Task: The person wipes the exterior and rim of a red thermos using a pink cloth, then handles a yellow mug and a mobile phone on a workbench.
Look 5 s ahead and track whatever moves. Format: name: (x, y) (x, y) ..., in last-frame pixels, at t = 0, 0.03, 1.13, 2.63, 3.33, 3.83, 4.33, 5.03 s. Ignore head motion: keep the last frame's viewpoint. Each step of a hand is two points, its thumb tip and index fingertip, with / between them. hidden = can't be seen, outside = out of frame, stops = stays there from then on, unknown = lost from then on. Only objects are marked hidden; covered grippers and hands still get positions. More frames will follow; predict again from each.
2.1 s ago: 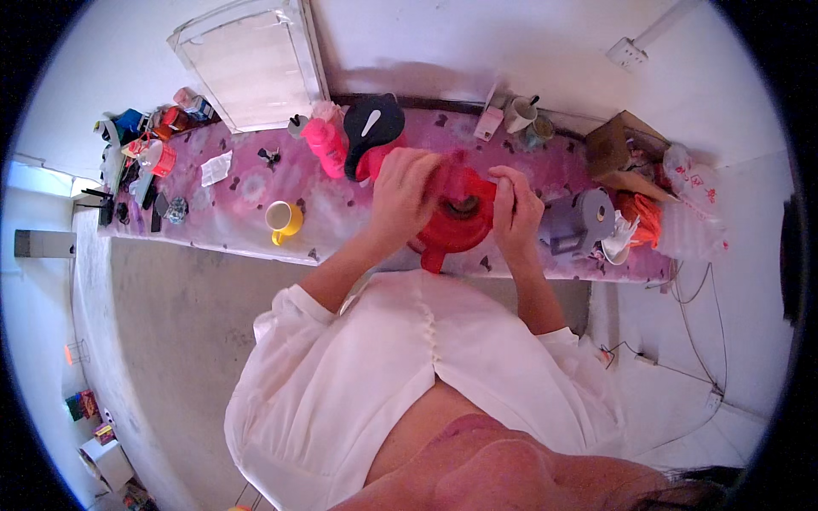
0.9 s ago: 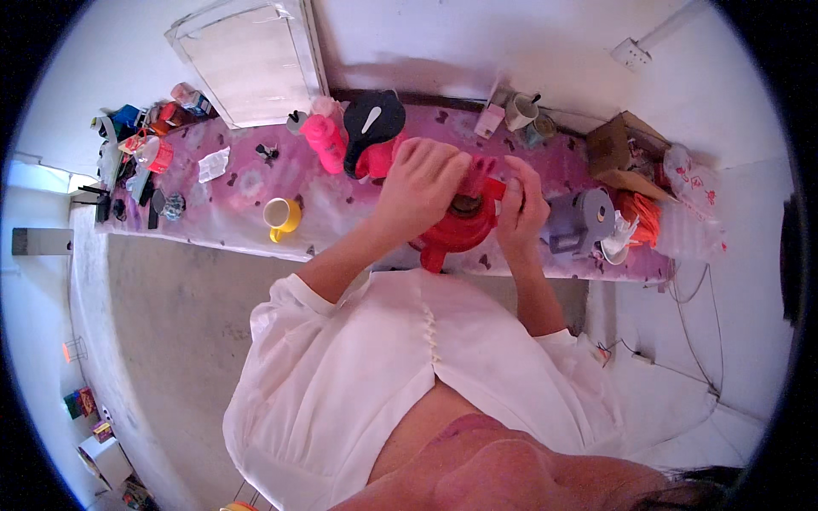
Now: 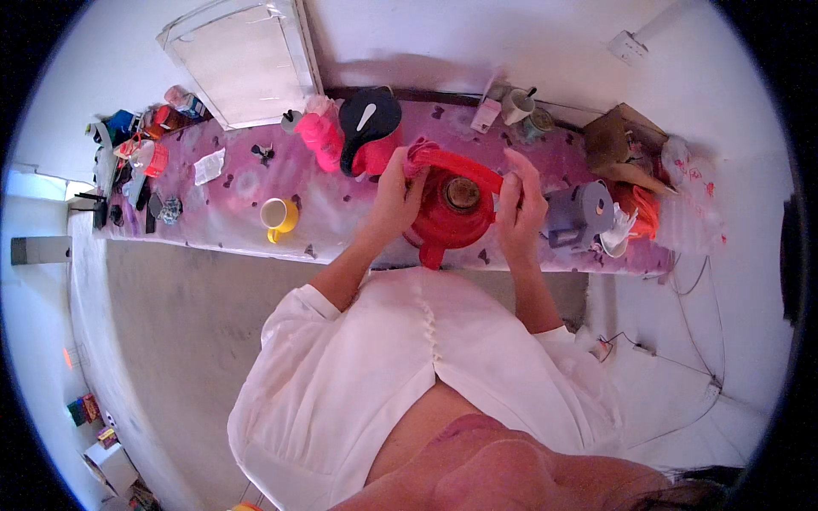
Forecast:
red thermos with cork stopper: (455, 207) (454, 207) (465, 223) (462, 223) (458, 212) (464, 228) (455, 212) (460, 227)
pink cloth: (418, 156) (414, 158) (491, 185) (484, 183) (439, 169) (494, 188) (413, 174) (499, 197)
left hand: (428, 173)/(428, 154) (426, 173)/(425, 155) (469, 192)/(481, 163) (459, 186)/(470, 163) (426, 174)/(430, 148) (472, 192)/(485, 168) (415, 185)/(416, 164) (483, 197)/(486, 173)

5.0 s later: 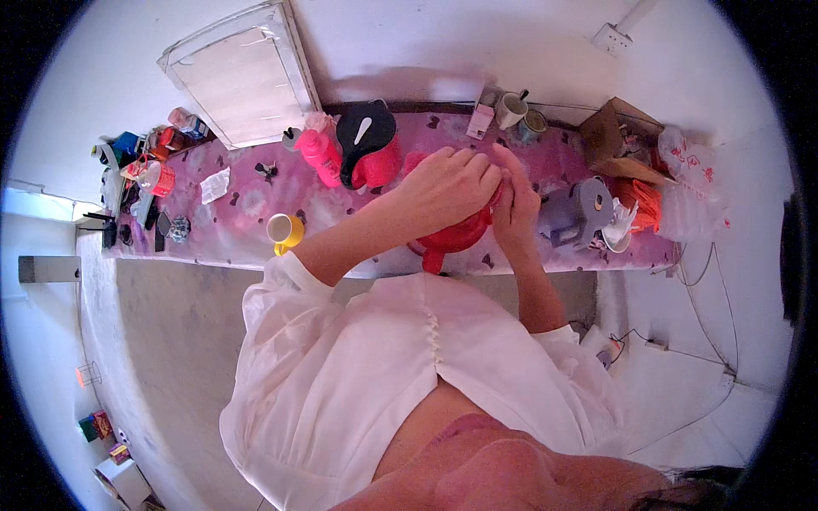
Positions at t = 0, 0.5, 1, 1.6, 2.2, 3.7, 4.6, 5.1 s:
red thermos with cork stopper: (454, 230) (448, 211) (449, 226) (449, 212) (455, 232) (448, 211) (453, 217) (458, 229)
pink cloth: (491, 198) (409, 188) (482, 190) (409, 195) (500, 187) (416, 194) (444, 183) (488, 168)
left hand: (475, 199)/(476, 175) (427, 197)/(423, 173) (482, 213)/(464, 173) (426, 193)/(418, 167) (515, 210)/(479, 176) (414, 173)/(416, 164) (456, 182)/(439, 169) (498, 174)/(471, 163)
right hand: (500, 179)/(495, 149) (499, 174)/(496, 148) (496, 176)/(492, 146) (498, 173)/(502, 142) (488, 180)/(509, 141) (497, 172)/(499, 140) (502, 173)/(506, 143) (493, 172)/(498, 140)

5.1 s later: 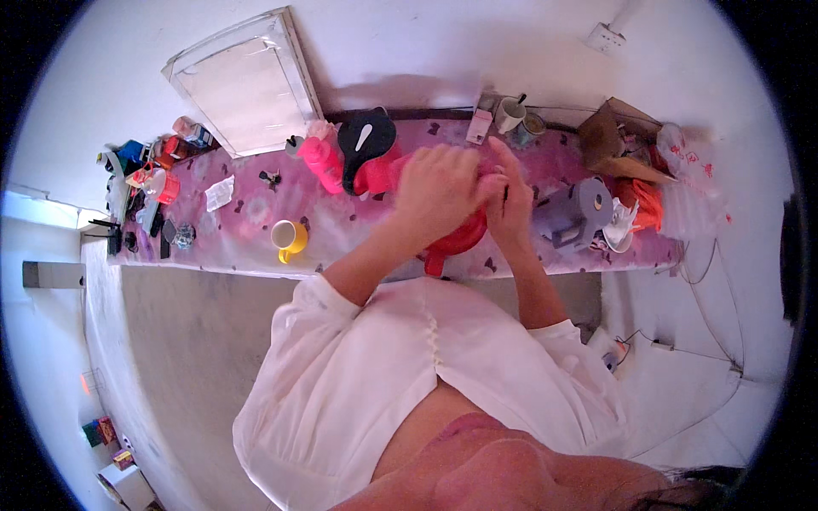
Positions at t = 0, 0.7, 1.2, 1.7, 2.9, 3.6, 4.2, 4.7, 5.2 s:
red thermos with cork stopper: (458, 231) (449, 211) (457, 234) (452, 212) (453, 213) (452, 213) (464, 233) (452, 212) (460, 230)
pink cloth: (486, 170) (417, 193) (506, 176) (415, 192) (450, 181) (415, 195) (500, 174) (413, 205) (494, 180)
left hand: (496, 175)/(470, 166) (398, 165)/(417, 164) (515, 187)/(486, 175) (396, 170)/(409, 164) (443, 155)/(442, 157) (404, 166)/(414, 171) (500, 175)/(482, 172) (376, 167)/(404, 167) (495, 176)/(475, 176)

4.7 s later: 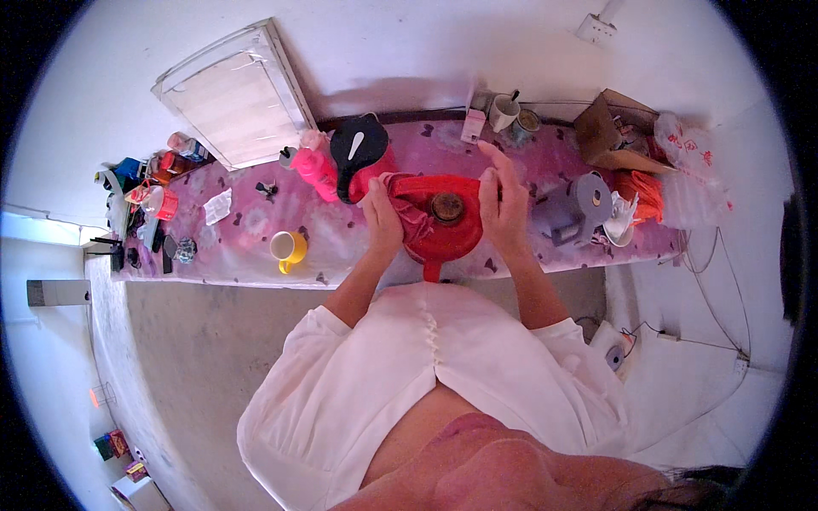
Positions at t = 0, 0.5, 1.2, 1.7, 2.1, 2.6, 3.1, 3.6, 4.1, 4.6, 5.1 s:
red thermos with cork stopper: (445, 220) (453, 239) (440, 221) (454, 246) (447, 227) stops
pink cloth: (408, 212) (487, 183) (405, 214) (497, 178) (441, 199) (376, 180) (407, 150) (522, 226) (453, 178) (433, 172) (474, 208)
left hand: (369, 176)/(397, 173) (488, 180)/(468, 180) (367, 181)/(399, 179) (500, 183)/(481, 180) (433, 175)/(430, 178) (338, 158)/(361, 164) (352, 111)/(393, 107) (539, 236)/(541, 203) (455, 227)/(411, 180) (459, 231)/(421, 185) (460, 231)/(415, 181)
right hand: (489, 173)/(487, 143) (490, 176)/(492, 146) (488, 173)/(485, 145) (491, 179)/(494, 151) (487, 186)/(488, 155) (484, 177)/(475, 156) (476, 212)/(471, 174) (534, 209)/(515, 181) (469, 172)/(465, 153) (446, 177)/(423, 169) (469, 201)/(453, 180)

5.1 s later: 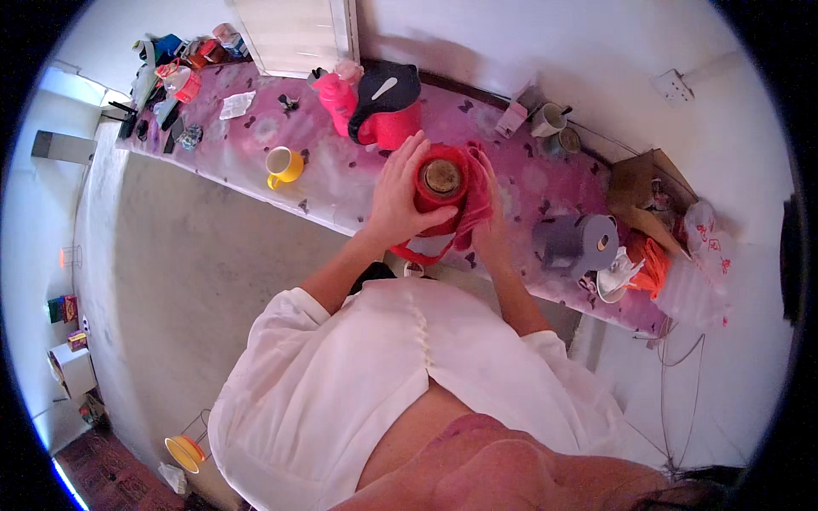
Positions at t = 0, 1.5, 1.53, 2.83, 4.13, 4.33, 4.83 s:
pink cloth: (476, 192) (478, 180) (479, 188) (445, 135) (467, 192) (462, 152) (466, 200)
right hand: (472, 183)/(466, 156) (473, 168)/(458, 148) (475, 179)/(463, 155) (444, 139)/(428, 132) (469, 168)/(453, 149) (435, 137)/(420, 127) (474, 190)/(466, 162)

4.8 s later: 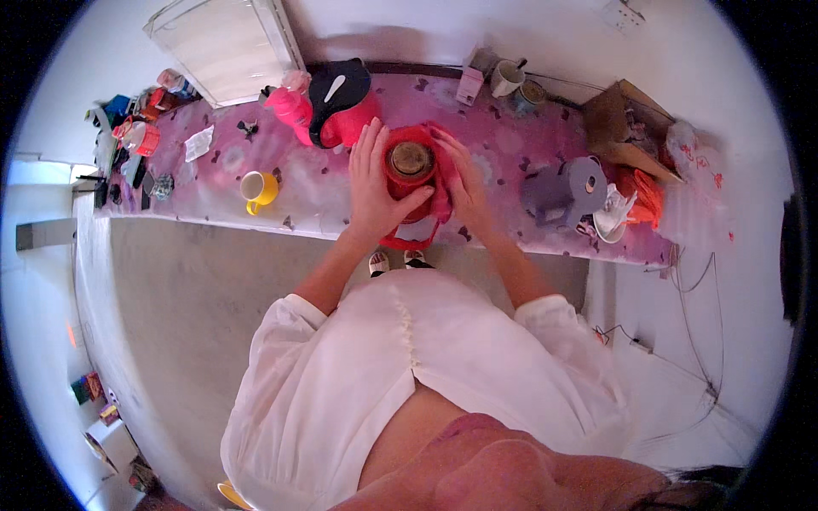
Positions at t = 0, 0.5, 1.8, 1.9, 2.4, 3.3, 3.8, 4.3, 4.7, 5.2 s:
pink cloth: (442, 176) (440, 156) (455, 182) (421, 124) (456, 190) (449, 186) (455, 179) (420, 123) (469, 196) (334, 246)
left hand: (429, 190)/(387, 128) (427, 186)/(387, 126) (435, 192)/(405, 133) stops
right hand: (447, 165)/(433, 139) (434, 148)/(420, 130) (458, 149)/(448, 126) (442, 126)/(425, 117) (461, 183)/(457, 157) (457, 176)/(456, 148) (451, 179)/(448, 152) (438, 132)/(422, 124) (476, 195)/(475, 171) (371, 254)/(350, 224)

